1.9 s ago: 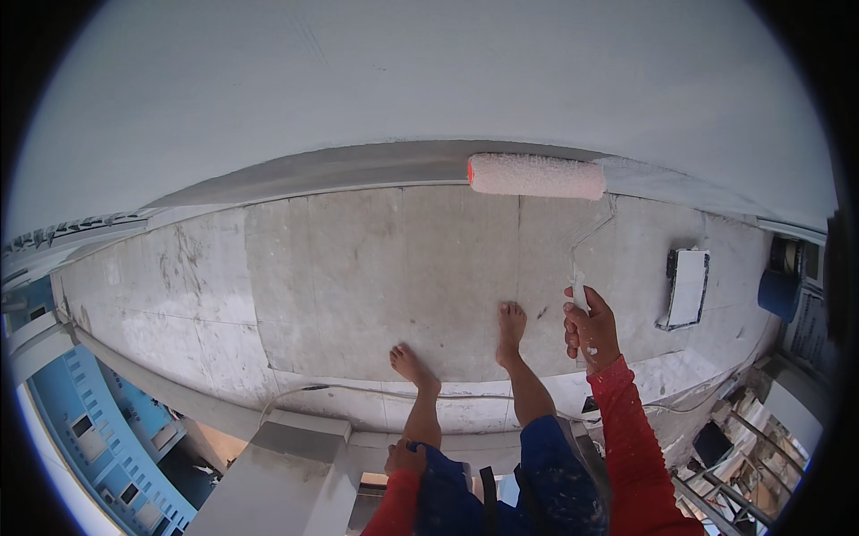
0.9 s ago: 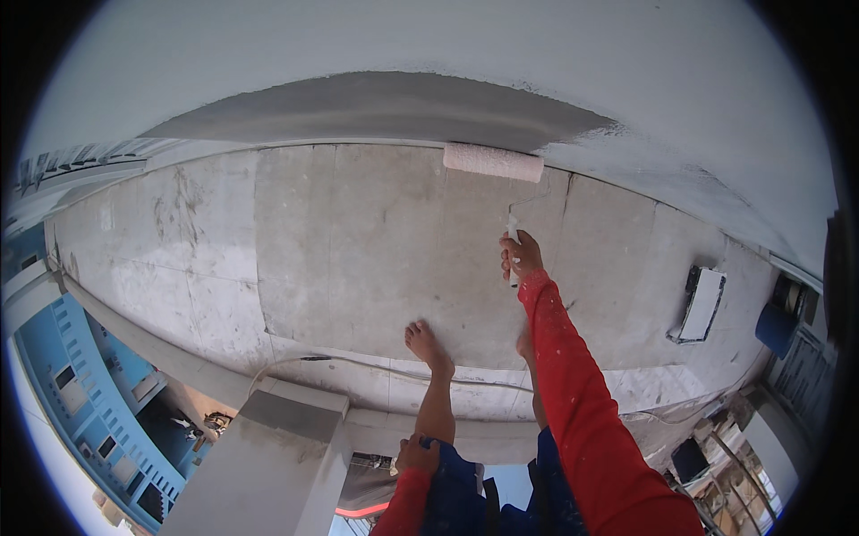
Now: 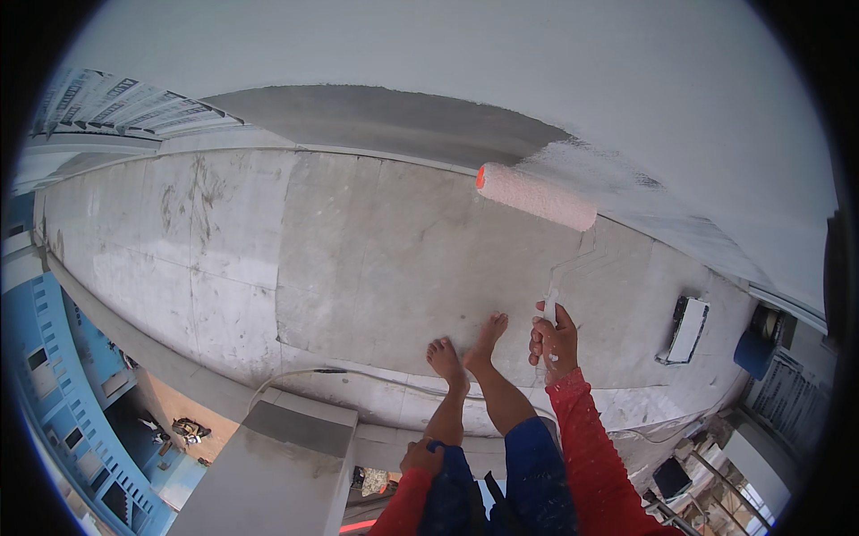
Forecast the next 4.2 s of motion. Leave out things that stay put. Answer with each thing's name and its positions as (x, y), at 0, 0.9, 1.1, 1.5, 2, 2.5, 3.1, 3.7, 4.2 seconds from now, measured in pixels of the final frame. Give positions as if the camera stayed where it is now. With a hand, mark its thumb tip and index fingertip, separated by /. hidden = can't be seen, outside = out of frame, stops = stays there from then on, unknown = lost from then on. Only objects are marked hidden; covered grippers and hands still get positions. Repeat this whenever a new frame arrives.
pink paint roller with white handle: (537, 197) (522, 152) (536, 160) (405, 178) (392, 144) (393, 148) (323, 148) (313, 127) (306, 150)
left hand: (441, 447)/(428, 438) (378, 442)/(358, 438) (375, 435)/(349, 428) (349, 434)/(333, 427) (335, 420)/(324, 413) (326, 418)/(316, 408) (323, 410)/(316, 403) (277, 400)/(274, 393) (263, 395)/(263, 390)
right hand: (535, 317)/(536, 304) (528, 321)/(530, 299) (524, 344)/(529, 322) (417, 259)/(422, 255) (393, 264)/(402, 250) (361, 307)/(373, 287) (322, 233)/(331, 225) (290, 278)/(304, 261) (305, 220)/(313, 215)

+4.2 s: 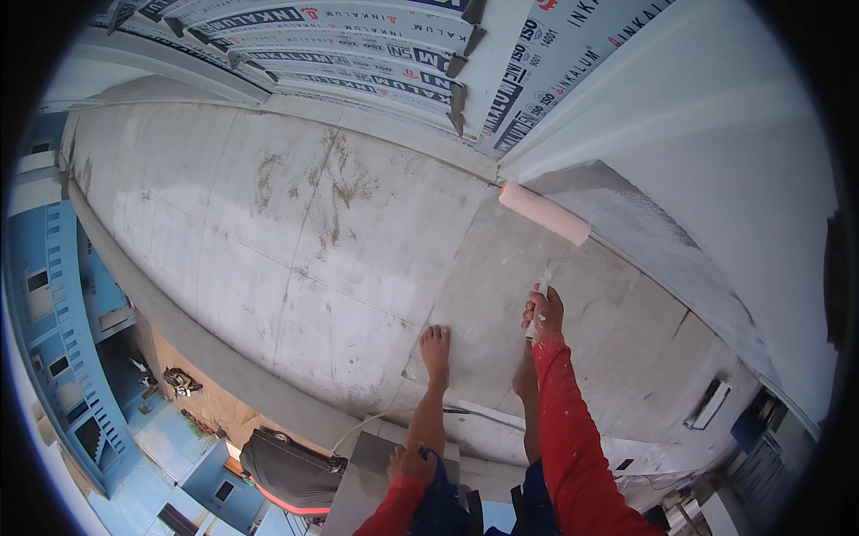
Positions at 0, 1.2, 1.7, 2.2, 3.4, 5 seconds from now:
pink paint roller with white handle: (544, 213) (560, 209) (522, 208) (540, 218) (625, 199) (549, 207)
left hand: (432, 457)/(422, 448) (379, 406)/(371, 398) (430, 284)/(424, 272) (462, 317)/(464, 279) (581, 7)/outside unknown
right hand: (533, 294)/(535, 286) (537, 314)/(525, 308) (512, 284)/(503, 285) (527, 289)/(519, 291) (563, 316)/(555, 299) (523, 290)/(518, 283)

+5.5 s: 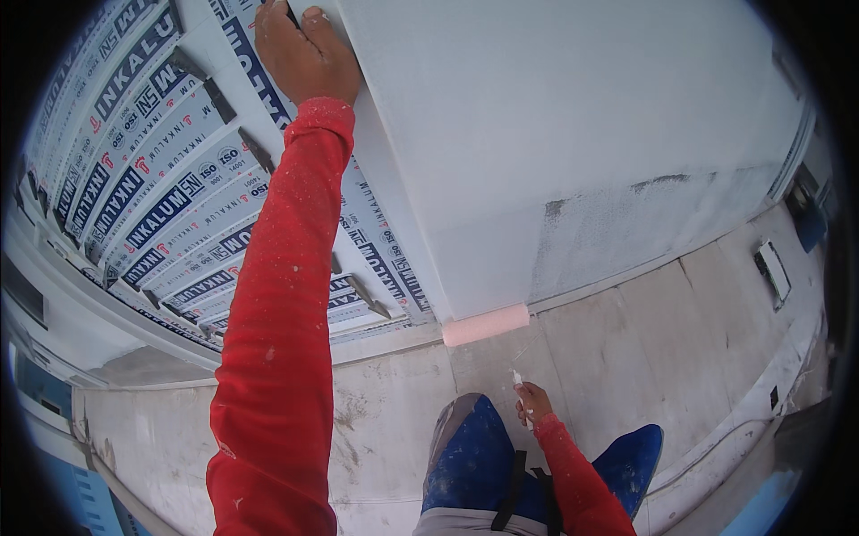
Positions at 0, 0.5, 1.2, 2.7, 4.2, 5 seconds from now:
pink paint roller with white handle: (486, 326) (488, 178) (512, 313) (531, 309) (561, 284) (568, 272)
left hand: (310, 14)/outside (298, 16)/(265, 3) (291, 14)/(261, 9) (264, 27)/(250, 27) (463, 233)/(454, 232) (233, 105)/(212, 108)
right hand: (518, 383)/(514, 387) (556, 327)/(541, 318) (544, 377)/(539, 381) (561, 369)/(557, 374) (602, 354)/(592, 358) (615, 349)/(603, 351)

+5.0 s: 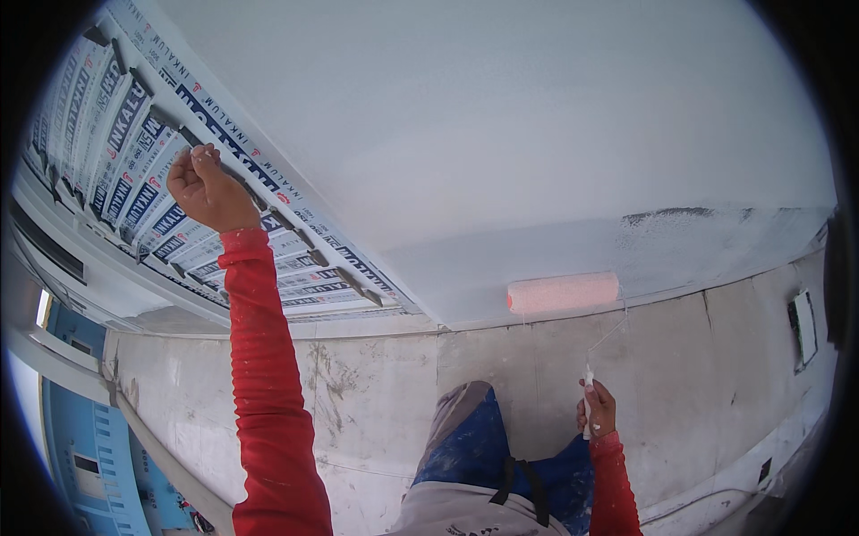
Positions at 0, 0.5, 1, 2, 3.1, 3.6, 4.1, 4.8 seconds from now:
pink paint roller with white handle: (562, 292) (589, 184) (574, 313) (627, 182) (660, 204) (657, 257) (627, 326) (633, 338)
left hand: (202, 153)/(190, 152) (180, 89)/(188, 84) (180, 95)/(194, 89) (173, 103)/(192, 99) (299, 284)/(304, 287) (470, 306)/(462, 306) (471, 299)/(468, 303) (463, 333)/(461, 335)
right hand: (591, 386)/(582, 384) (631, 337)/(617, 326) (593, 383)/(588, 385) (663, 327)/(647, 318) (695, 333)/(679, 325) (685, 352)/(672, 349) (648, 399)/(639, 401) (645, 409)/(637, 410)

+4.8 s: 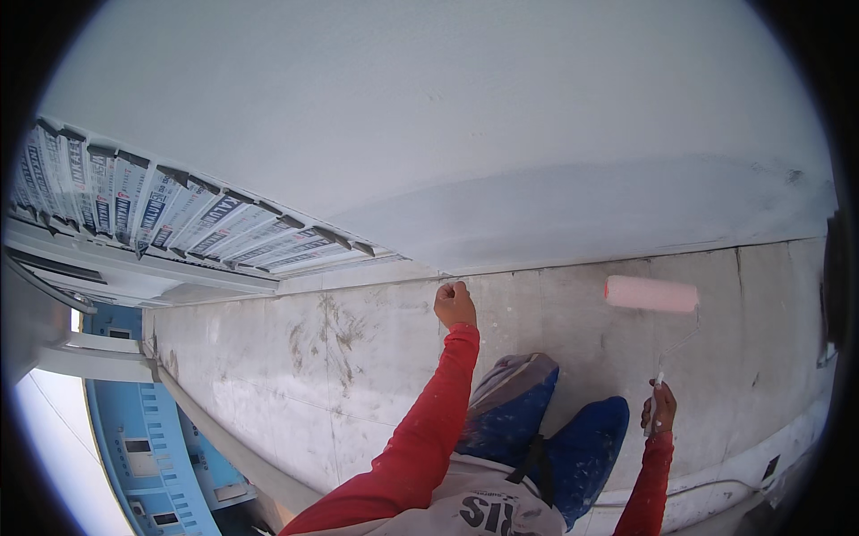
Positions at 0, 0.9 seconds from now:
pink paint roller with white handle: (651, 295) (647, 253)
left hand: (456, 286)/(455, 287) (482, 389)/(460, 388)
right hand: (657, 381)/(649, 379) (668, 352)/(662, 346)

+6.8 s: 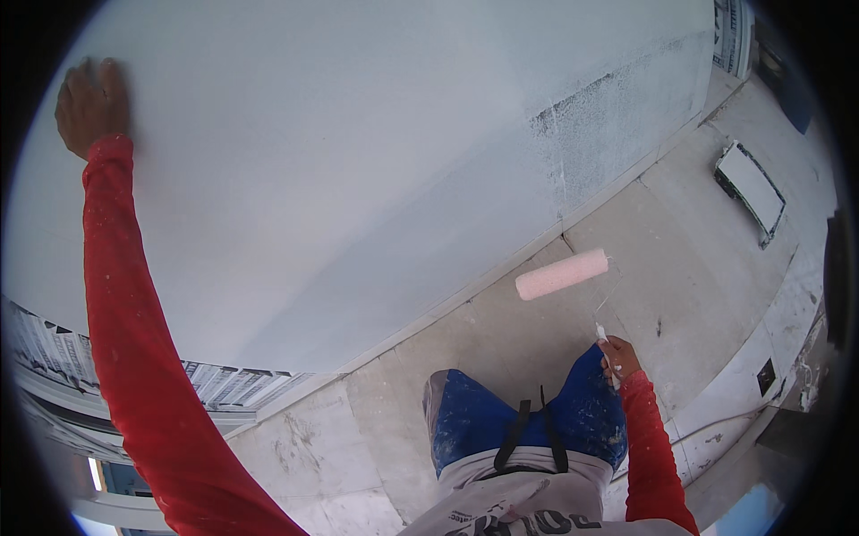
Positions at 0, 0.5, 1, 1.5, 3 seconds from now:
pink paint roller with white handle: (562, 273) (584, 280) (596, 279) (592, 281) (587, 286)
right hand: (600, 341)/(597, 345) (598, 364)/(596, 362) (605, 359)/(603, 360) stops

